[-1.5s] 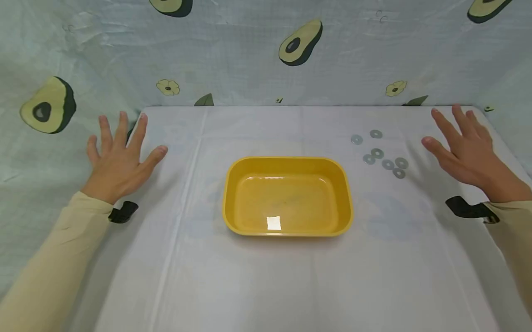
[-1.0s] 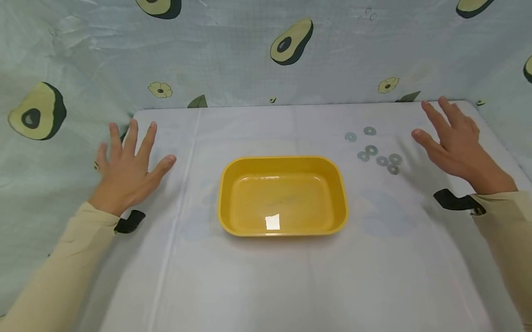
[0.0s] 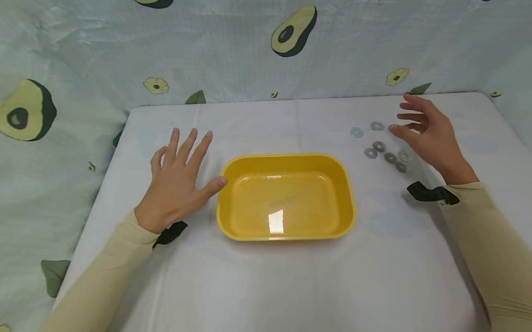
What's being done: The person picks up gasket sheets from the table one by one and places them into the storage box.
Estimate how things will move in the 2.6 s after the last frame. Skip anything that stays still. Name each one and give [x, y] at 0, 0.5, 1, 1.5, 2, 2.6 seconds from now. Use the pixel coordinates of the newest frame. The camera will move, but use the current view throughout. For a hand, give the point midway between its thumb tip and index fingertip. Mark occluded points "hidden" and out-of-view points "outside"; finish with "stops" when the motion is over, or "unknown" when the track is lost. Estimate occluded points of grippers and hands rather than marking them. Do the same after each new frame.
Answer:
left hand: [214, 157] [227, 166] [225, 171] [218, 182] stops
right hand: [393, 112] [379, 128] [373, 139] [373, 145] [374, 144] [374, 149]

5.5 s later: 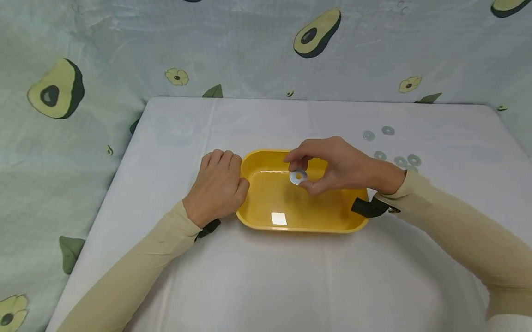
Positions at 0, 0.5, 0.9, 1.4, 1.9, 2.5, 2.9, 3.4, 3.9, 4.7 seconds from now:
silver metal washer gasket: [298, 176] [286, 185] [280, 192] [273, 199] [267, 210] [262, 213] stops
right hand: [292, 175] [280, 184] [273, 192] [265, 200] [259, 210] [257, 210] [269, 191] [312, 153] [375, 124] [426, 116]

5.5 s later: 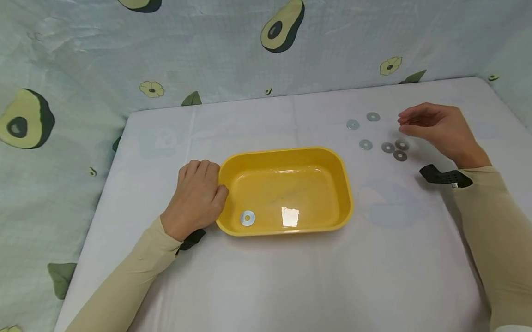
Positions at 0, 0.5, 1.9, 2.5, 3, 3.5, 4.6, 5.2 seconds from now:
silver metal washer gasket: [402, 144] [402, 144] [402, 142] [402, 136] [400, 130] [396, 125] [355, 128] [318, 134]
right hand: [397, 124] [396, 142] [394, 144] [397, 137] [397, 132] [393, 127] [350, 129] [314, 136]

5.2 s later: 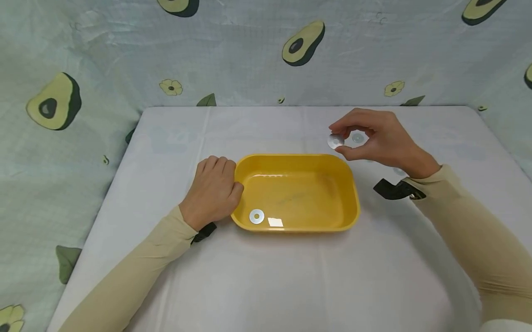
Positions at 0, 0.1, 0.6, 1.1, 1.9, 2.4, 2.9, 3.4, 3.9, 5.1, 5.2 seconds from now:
silver metal washer gasket: [336, 141] [332, 141] [306, 138] [278, 145] [254, 162] [253, 174] [254, 183] [255, 195] [257, 200] stops
right hand: [332, 143] [328, 142] [303, 139] [275, 147] [249, 164] [249, 174] [249, 184] [250, 197] [250, 202] [287, 148] [299, 140]

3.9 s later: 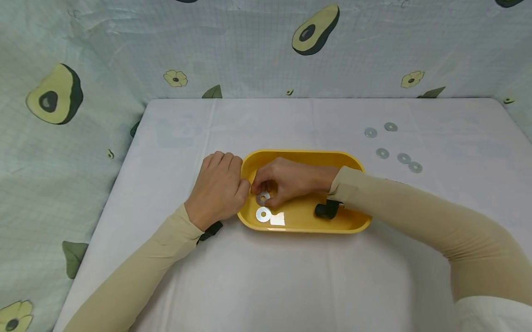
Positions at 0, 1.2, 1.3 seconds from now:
right hand: [257, 200] [297, 145] [309, 137]

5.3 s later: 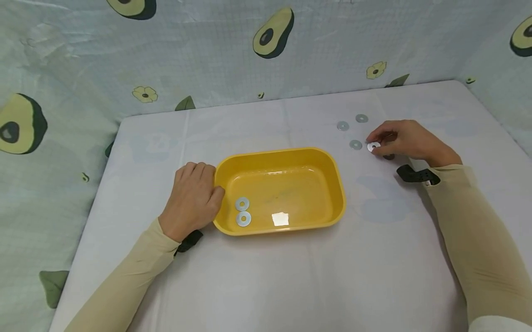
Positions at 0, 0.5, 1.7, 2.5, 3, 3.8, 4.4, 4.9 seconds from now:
silver metal washer gasket: [373, 147] [374, 148] [375, 129] [360, 125] [328, 136] [281, 154] [248, 169] [238, 184]
right hand: [367, 147] [367, 149] [371, 129] [358, 126] [326, 138] [277, 153] [243, 171] [233, 185]

